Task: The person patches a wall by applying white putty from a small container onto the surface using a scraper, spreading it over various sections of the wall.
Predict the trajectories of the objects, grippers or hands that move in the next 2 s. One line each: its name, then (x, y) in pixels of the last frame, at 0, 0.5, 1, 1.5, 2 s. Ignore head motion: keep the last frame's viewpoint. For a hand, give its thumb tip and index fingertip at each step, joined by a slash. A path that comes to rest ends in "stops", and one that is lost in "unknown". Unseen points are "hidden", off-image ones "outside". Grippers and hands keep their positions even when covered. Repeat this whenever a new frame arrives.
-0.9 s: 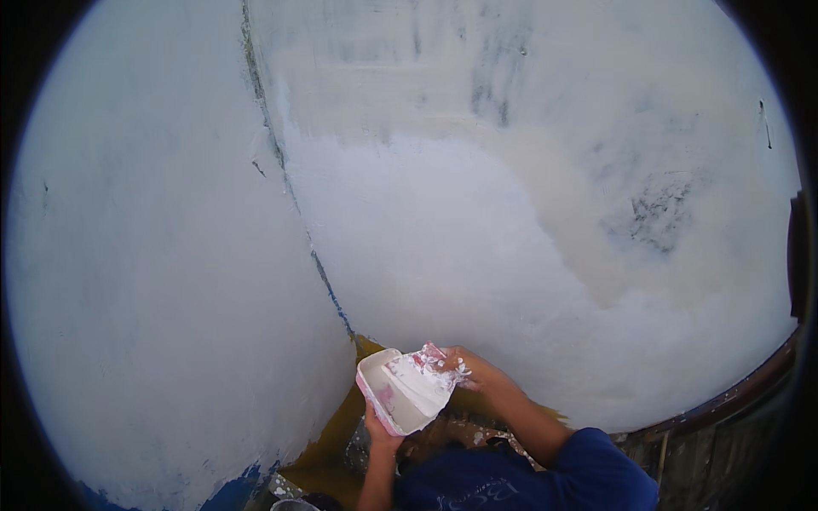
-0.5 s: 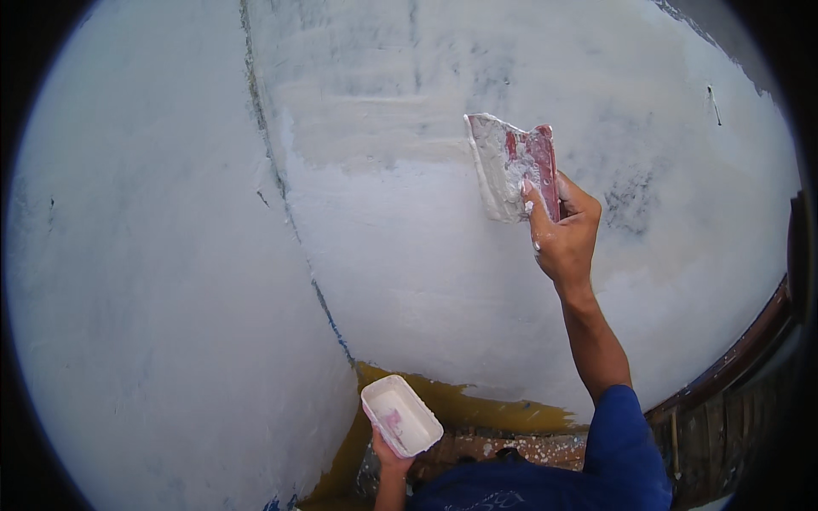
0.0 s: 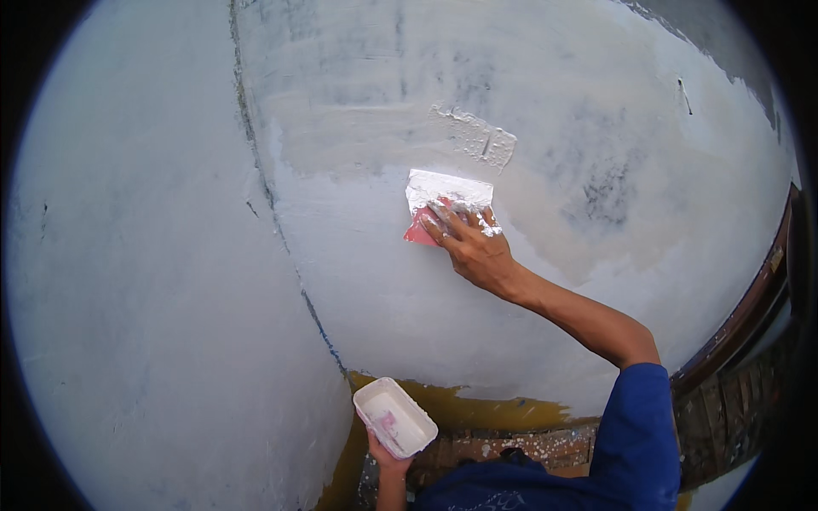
red plastic putty scraper: (447, 207) (489, 184) (457, 208) (481, 135) (475, 178)
right hand: (459, 235)/(432, 215) (504, 211)/(482, 187) (465, 236)/(439, 219) (499, 166)/(472, 139) (474, 205)/(459, 174)

